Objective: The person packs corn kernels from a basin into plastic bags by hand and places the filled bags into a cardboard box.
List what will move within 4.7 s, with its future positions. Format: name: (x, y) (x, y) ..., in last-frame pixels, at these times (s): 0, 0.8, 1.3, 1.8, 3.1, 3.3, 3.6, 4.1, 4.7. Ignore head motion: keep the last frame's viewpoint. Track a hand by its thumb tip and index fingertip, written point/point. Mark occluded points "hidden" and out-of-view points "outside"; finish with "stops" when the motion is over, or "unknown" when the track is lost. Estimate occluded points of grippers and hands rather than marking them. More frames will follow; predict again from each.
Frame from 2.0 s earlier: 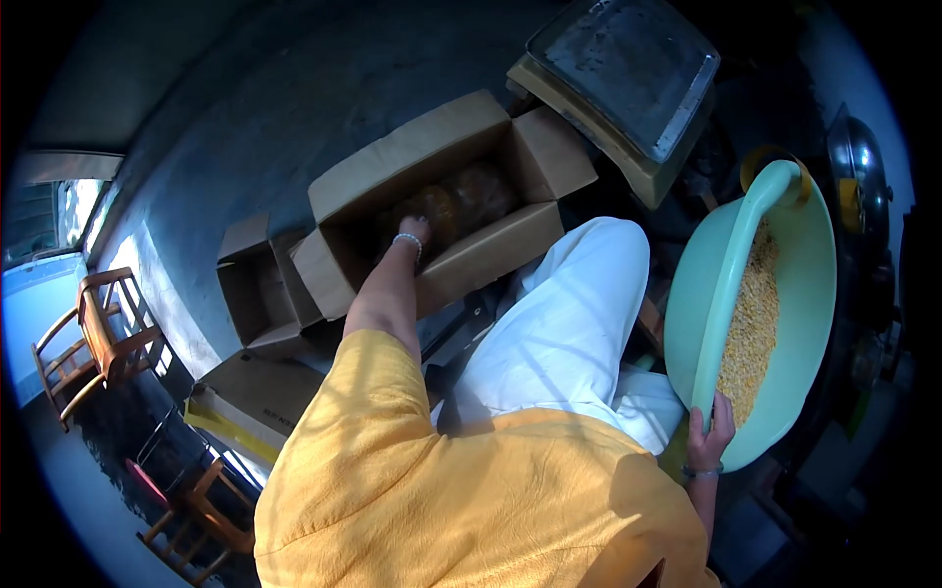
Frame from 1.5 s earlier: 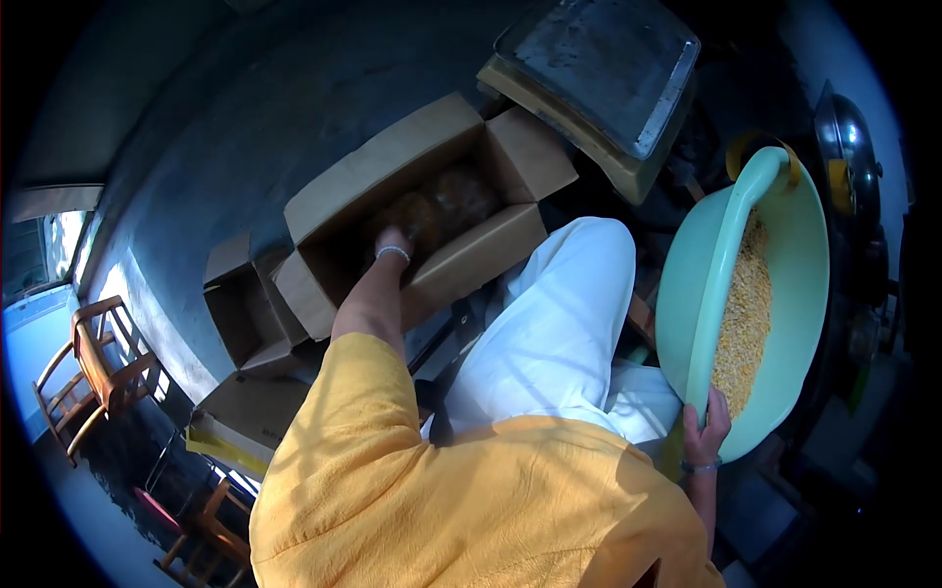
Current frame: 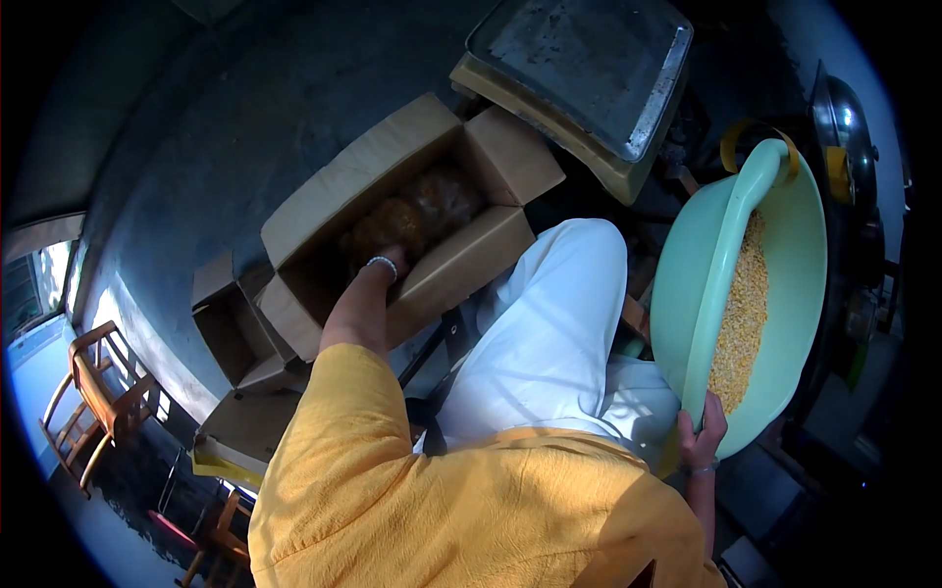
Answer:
filled plastic bag of corn kernels: (387, 231) (397, 229) (409, 223) hidden hidden hidden hidden hidden hidden
clear plastic bag: hidden hidden hidden hidden hidden hidden (648, 449) (674, 465) (710, 471)
left hand: (406, 268)/(402, 261) (395, 261)/(386, 261) (402, 238)/(396, 232) (745, 351)/(756, 350) (715, 383)/(720, 354) stops
right hand: (685, 413)/(698, 394) (685, 416)/(704, 394) (687, 418)/(707, 399) (695, 429)/(713, 419) (627, 455)/(634, 450) (624, 444)/(626, 443) (640, 444)/(637, 444) (686, 464)/(684, 462) (723, 491)/(723, 490)

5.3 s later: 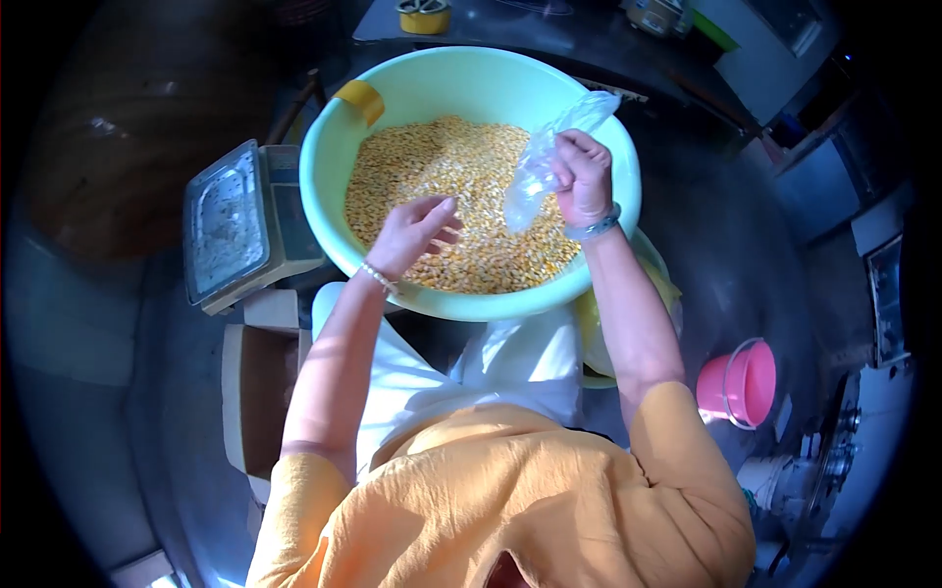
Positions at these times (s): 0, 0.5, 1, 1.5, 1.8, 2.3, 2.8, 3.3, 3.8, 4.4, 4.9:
clear plastic bag: (548, 159) (413, 159) (458, 173) (433, 180) (431, 195) (433, 201) (442, 210) (431, 209) (423, 222) (427, 219) (432, 213)
left hand: (451, 199)/(454, 204) (383, 172)/(391, 172) (423, 176)/(425, 180) (372, 169)/(381, 173) (380, 169)/(385, 180) (386, 203)/(383, 194) (425, 210)/(422, 212) (436, 255)/(412, 198) (436, 251)/(413, 204) (398, 204)/(386, 179) (368, 204)/(367, 209)
right hand: (557, 139)/(552, 147) (420, 193)/(428, 202) (434, 161)/(451, 138) (494, 175)/(485, 171) (492, 136)/(499, 100) (468, 163)/(461, 161) (460, 182)/(457, 186) (458, 152)/(459, 145) (448, 216)/(441, 197) (444, 218)/(429, 218) (501, 190)/(504, 183)

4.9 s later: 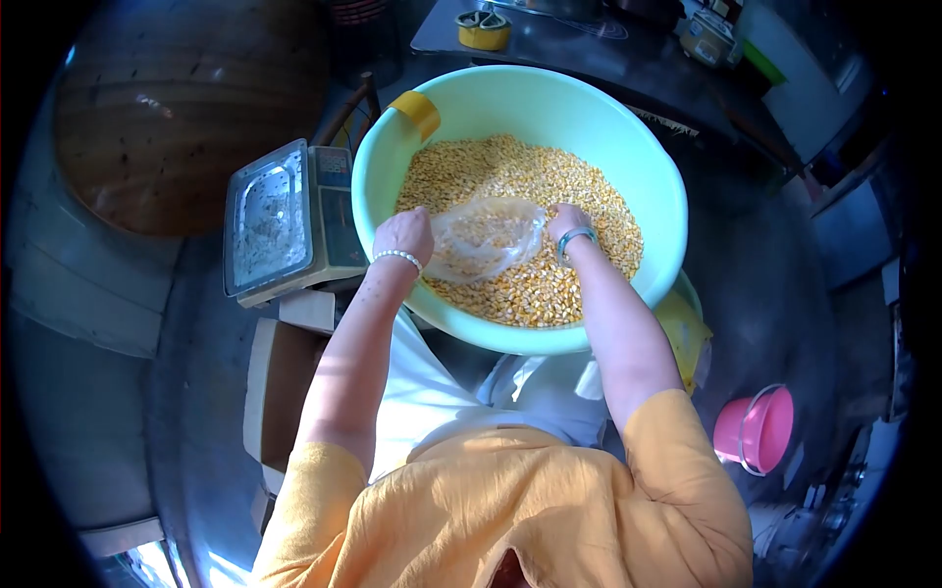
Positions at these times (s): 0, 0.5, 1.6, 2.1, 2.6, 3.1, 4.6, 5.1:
left hand: (419, 223)/(417, 227) (428, 226)/(418, 224) (415, 222)/(417, 222) (415, 221)/(415, 221) (428, 217)/(420, 227) (438, 222)/(421, 226) (417, 218)/(415, 218) (415, 220)/(416, 221)
right hand: (551, 219)/(553, 211) (545, 223)/(546, 226) (443, 212)/(443, 217) (472, 273)/(461, 270) (560, 205)/(562, 198) (534, 231)/(542, 226) (433, 223)/(429, 230) (456, 285)/(448, 286)

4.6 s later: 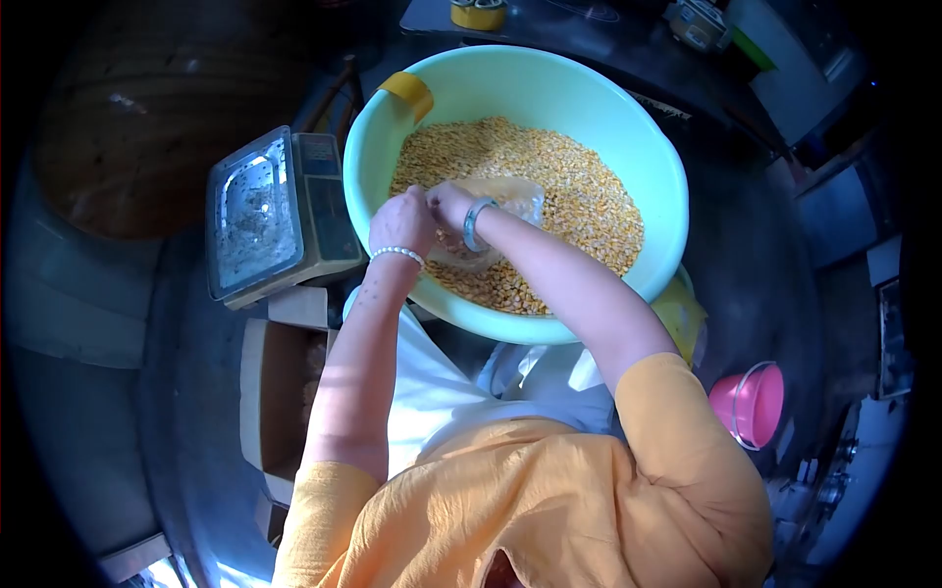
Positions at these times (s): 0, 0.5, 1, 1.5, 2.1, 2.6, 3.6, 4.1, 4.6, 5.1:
clear plastic bag: (487, 223) (478, 211) (480, 220) (481, 223) (480, 221) (466, 228) (465, 230) (477, 226) stops
right hand: (433, 211)/(429, 218) (462, 275)/(453, 276) (552, 196)/(555, 187) (521, 211)/(531, 207) (534, 198)/(540, 207) (464, 176)/(471, 191) (478, 195)/(476, 199) (536, 171)/(543, 161) (526, 186)/(525, 184) (571, 179)/(574, 175)

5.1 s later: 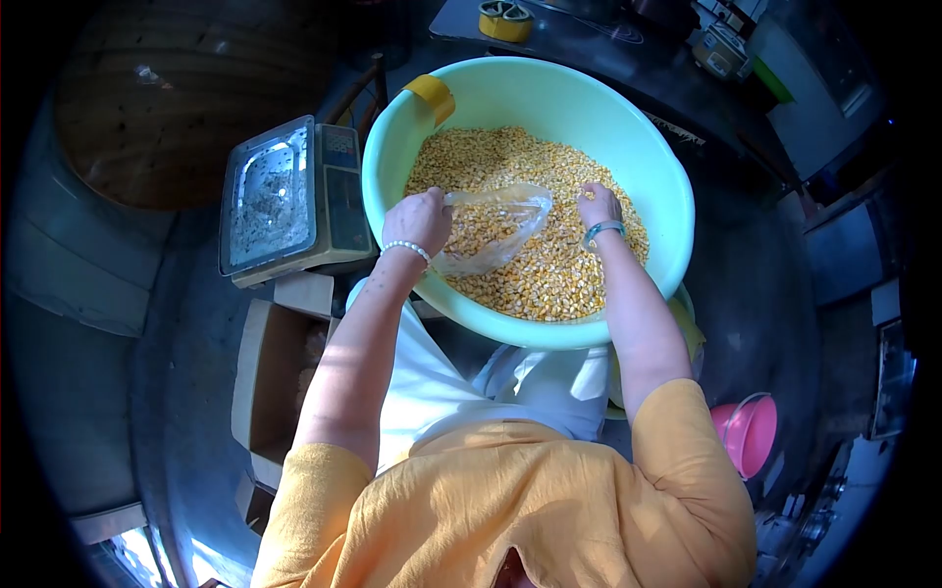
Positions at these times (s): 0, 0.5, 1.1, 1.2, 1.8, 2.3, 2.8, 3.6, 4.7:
right hand: (582, 193)/(585, 189) (552, 225)/(568, 225) (554, 211)/(560, 219) (554, 206)/(561, 215) (525, 163)/(529, 186) (445, 202)/(455, 209) (479, 196)/(466, 181) (540, 224)/(541, 213) (541, 212)/(547, 219)

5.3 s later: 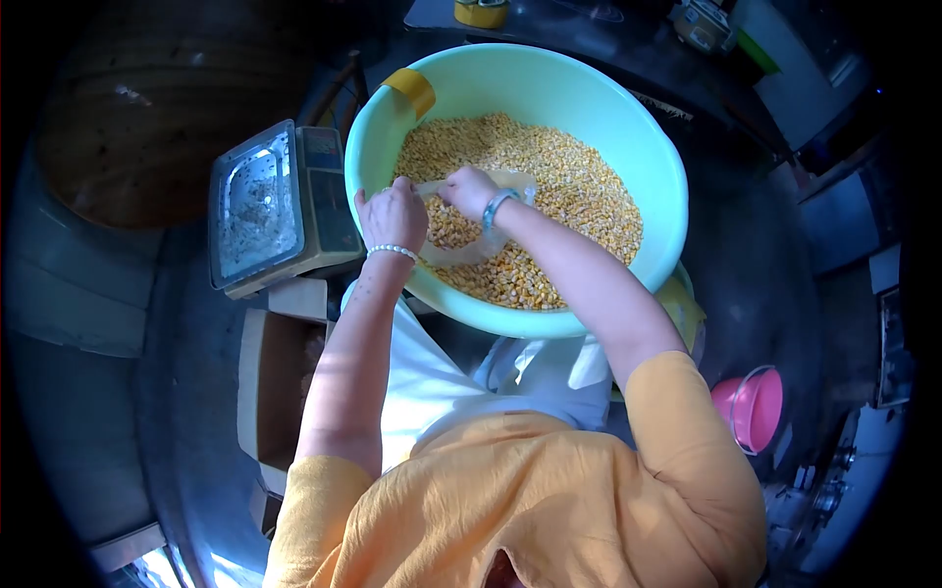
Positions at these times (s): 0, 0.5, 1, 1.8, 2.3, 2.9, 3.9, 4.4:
right hand: (435, 190)/(446, 203) (430, 206)/(421, 209) (473, 259)/(466, 262) (532, 208)/(538, 202) (532, 211)/(538, 213) (537, 186)/(547, 196) (464, 204)/(470, 209) (528, 157)/(515, 155)

